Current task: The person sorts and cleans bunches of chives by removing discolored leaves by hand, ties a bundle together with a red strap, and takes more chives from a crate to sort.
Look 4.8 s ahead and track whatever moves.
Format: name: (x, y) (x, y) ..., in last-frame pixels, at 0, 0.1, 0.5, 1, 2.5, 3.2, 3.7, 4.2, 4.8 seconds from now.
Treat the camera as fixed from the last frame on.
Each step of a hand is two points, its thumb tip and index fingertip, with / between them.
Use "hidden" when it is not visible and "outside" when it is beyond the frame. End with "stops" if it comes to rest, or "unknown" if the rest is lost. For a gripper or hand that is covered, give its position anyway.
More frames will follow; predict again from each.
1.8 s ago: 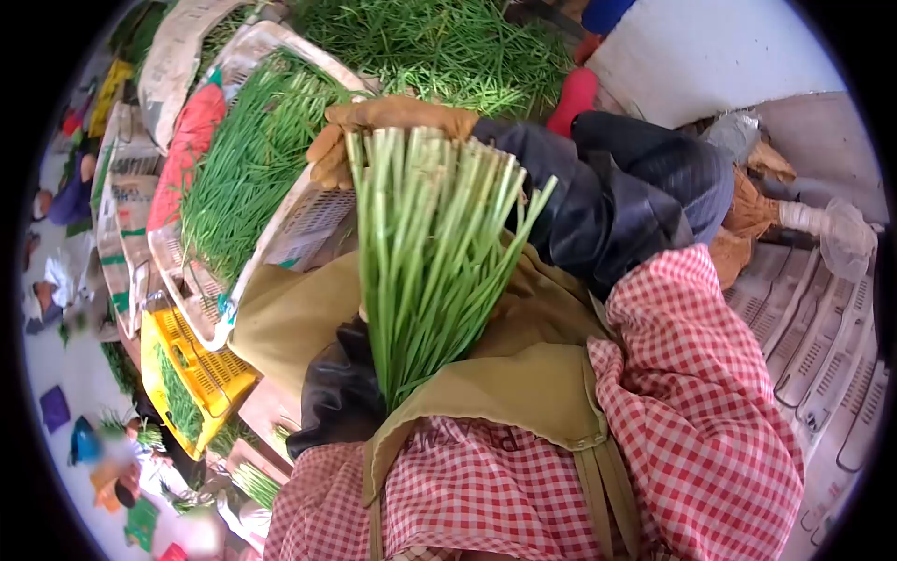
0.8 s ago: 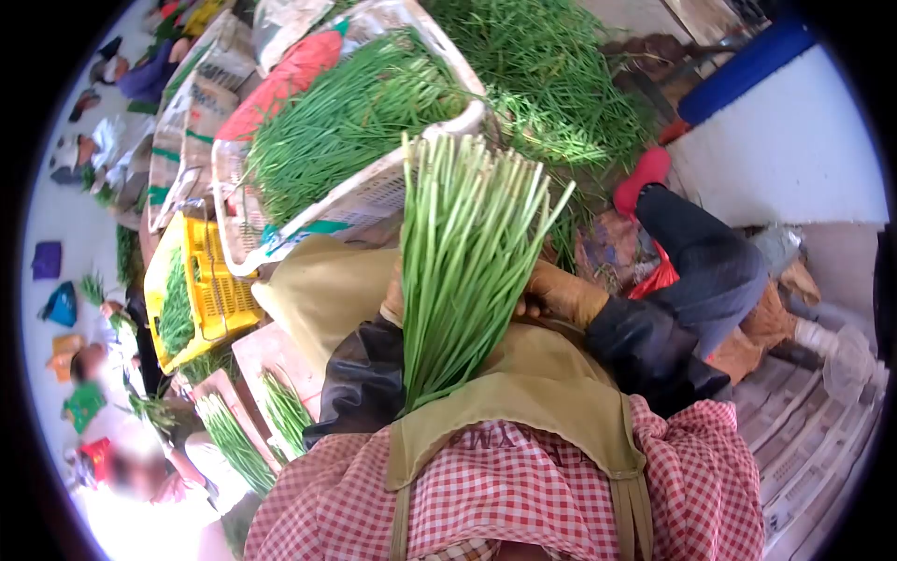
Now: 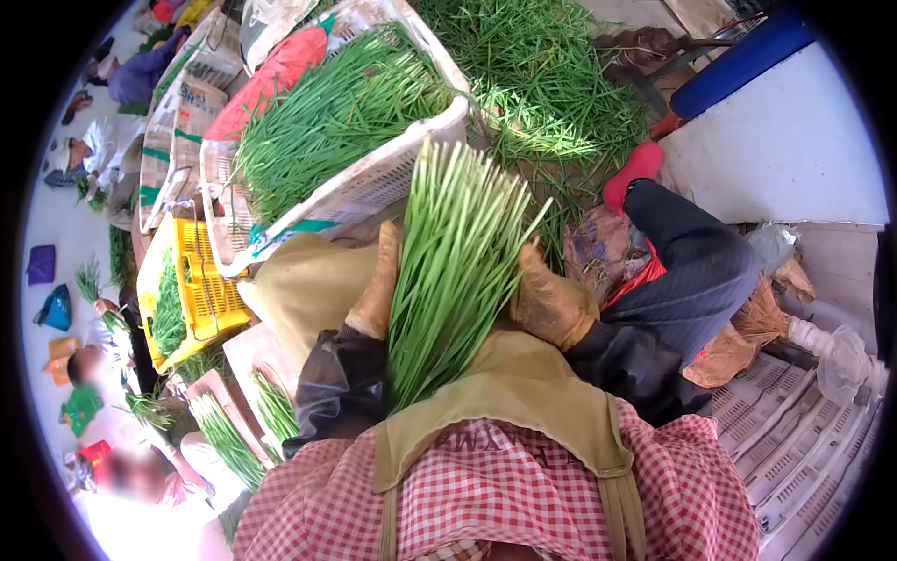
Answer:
bunch of green chives: (448, 273) (461, 270) (620, 247) (722, 207) (394, 336) (393, 338) (397, 337) (391, 342) (401, 340)
left hand: (387, 231)/(435, 234) (422, 250)/(454, 253) (669, 226)/(678, 206) (771, 210)/(754, 188) (369, 378)/(411, 377) (363, 367)/(406, 356) (364, 363)/(400, 346) (361, 364)/(401, 338) (365, 366)/(401, 346)
right hand: (528, 247)/(484, 248) (520, 254)/(479, 249) (704, 215)/(668, 193) (798, 195)/(773, 160) (480, 264)/(483, 253) (435, 325)/(437, 329) (581, 164)/(587, 158) (432, 342)/(436, 333) (558, 210)/(564, 206)

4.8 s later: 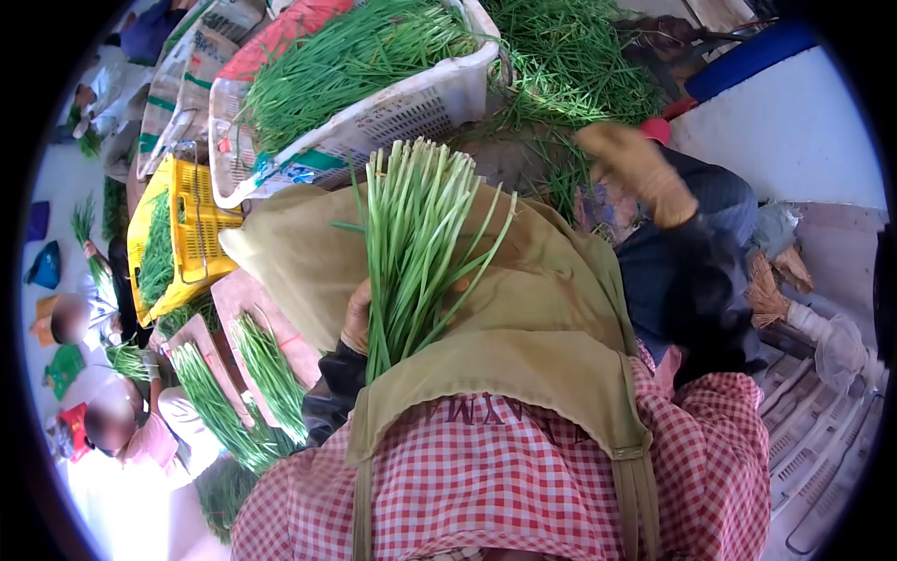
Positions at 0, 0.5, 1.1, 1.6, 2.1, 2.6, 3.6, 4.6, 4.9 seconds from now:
bunch of green chives: (416, 255) (427, 253) (434, 253) (444, 257) (413, 254) (418, 251) (455, 246) (459, 255) (440, 254)
left hand: (373, 280)/(414, 264) (384, 298)/(423, 289) (387, 294)/(415, 269) (436, 294)/(420, 251) (376, 269)/(395, 255) (376, 272)/(392, 253) (442, 283)/(414, 242) (418, 275)/(423, 236) (369, 188)/(426, 191)
right hand: (588, 138)/(590, 140) (561, 152)/(559, 165) (588, 140)/(592, 136) (475, 228)/(501, 190) (480, 215)/(489, 204) (488, 174)/(495, 158) (419, 174)/(449, 173) (491, 102)/(432, 127) (484, 85)/(431, 126)

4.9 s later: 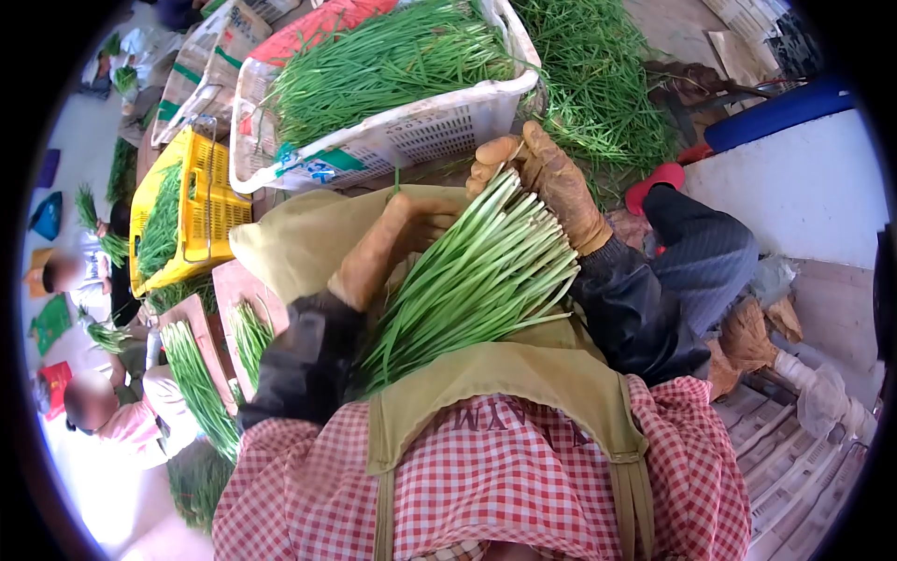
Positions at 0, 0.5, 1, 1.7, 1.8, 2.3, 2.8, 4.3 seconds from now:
bunch of green chives: (469, 278) (466, 283) (459, 290) (437, 267) (443, 268) (446, 272) stops
left hand: (412, 204)/(459, 213) (441, 201)/(497, 225) (432, 197)/(490, 210) (387, 189)/(448, 186) (398, 191)/(458, 189) (411, 193)/(491, 207) (426, 195)/(482, 198) (418, 199)/(472, 200)
right hand: (536, 122)/(478, 152) (511, 127)/(470, 145) (475, 216)/(478, 209) (551, 209)/(533, 226) (531, 217)/(516, 230) (555, 218)/(546, 226) (504, 238)/(521, 227) (501, 250)/(508, 229)

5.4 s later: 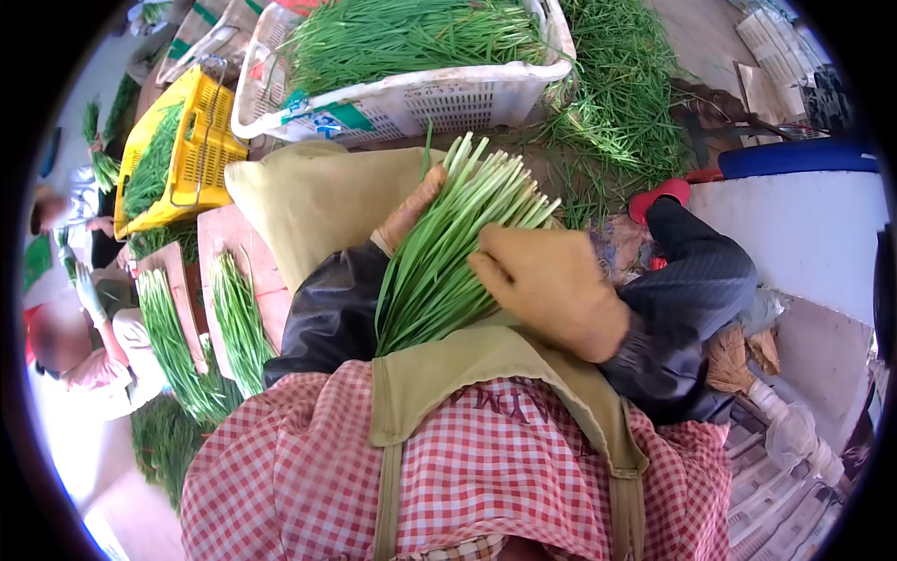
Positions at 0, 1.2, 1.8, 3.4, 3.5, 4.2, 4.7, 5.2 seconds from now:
bunch of green chives: (448, 250) (472, 251) (467, 243) (431, 48) (429, 50) (448, 61) (442, 73) (437, 77)
left hand: (432, 171)/(486, 182) (483, 193)/(488, 169) (488, 215)/(468, 194) (436, 134)/(465, 116) (422, 119)/(465, 115) (457, 142)/(490, 132) (456, 153)/(465, 154) (456, 152)/(465, 156)
right hand: (474, 265)/(503, 255) (571, 138)/(505, 144) (542, 146)/(492, 144) (447, 75)/(419, 104) (479, 54)/(434, 81) (563, 115)/(536, 127) (550, 89)/(536, 87) (509, 49)/(511, 44)

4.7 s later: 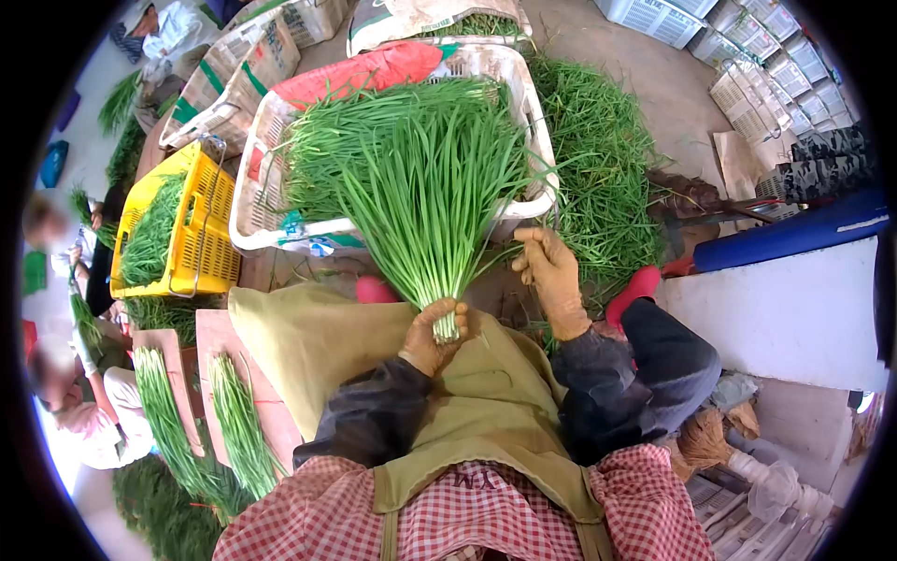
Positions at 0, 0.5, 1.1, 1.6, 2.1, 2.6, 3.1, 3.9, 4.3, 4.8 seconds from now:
bunch of green chives: (432, 217) (427, 220) (429, 225) (457, 286) (365, 345) (333, 345) (349, 303) (350, 272) (348, 272) (351, 292)
left hand: (444, 302)/(452, 301) (444, 301)/(452, 304) (447, 299)/(456, 303) (295, 292)/(317, 206) (255, 382)/(258, 345) (247, 407)/(242, 371) (286, 392)/(260, 358) (289, 379)/(280, 345) (274, 380)/(276, 353) (290, 386)/(278, 350)
right hand: (532, 241)/(519, 238) (495, 187)/(497, 180) (607, 201)/(609, 202) (387, 285)/(383, 247) (556, 245)/(553, 234) (463, 320)/(469, 313) (498, 330)/(495, 323) (558, 289)/(546, 292) (471, 304)/(473, 284) (554, 261)/(549, 258)

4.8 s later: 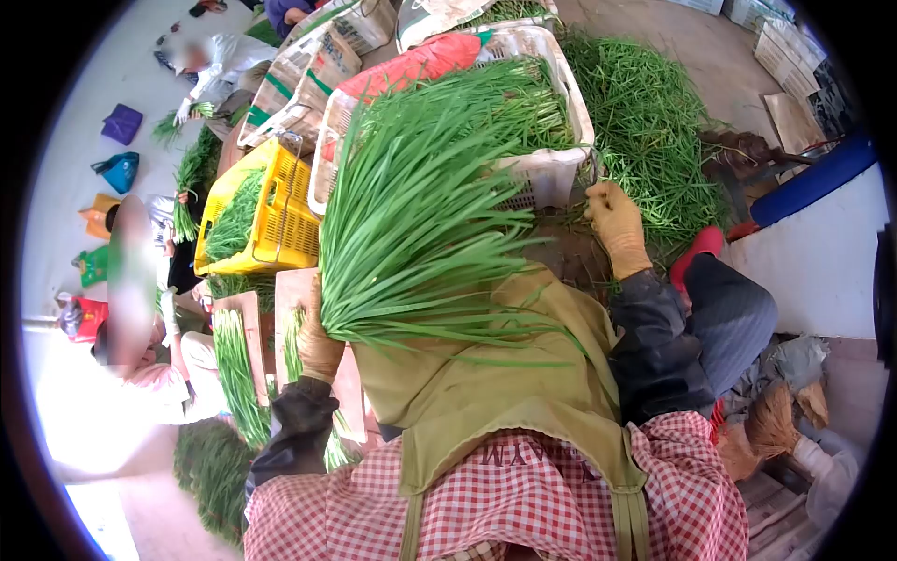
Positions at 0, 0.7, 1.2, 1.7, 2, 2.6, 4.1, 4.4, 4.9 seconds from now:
bunch of green chives: (406, 231) (412, 228) (401, 272) (402, 296) (462, 277) (454, 274) (464, 362) (447, 349) (444, 361)
left hand: (347, 313)/(339, 279) (337, 313)/(313, 277) (303, 311)/(300, 271) (319, 229)/(367, 198) (379, 195)/(415, 150) (449, 221)/(457, 202) (486, 347)/(520, 343) (457, 307)/(506, 303) (457, 311)/(503, 325)
right hand: (588, 196)/(586, 195) (566, 169)/(562, 169) (589, 163)/(588, 182) (365, 160)/(371, 108) (486, 227)/(409, 260) (419, 262)/(439, 220) (560, 200)/(558, 210) (563, 273)/(550, 249) (480, 233)/(450, 205)

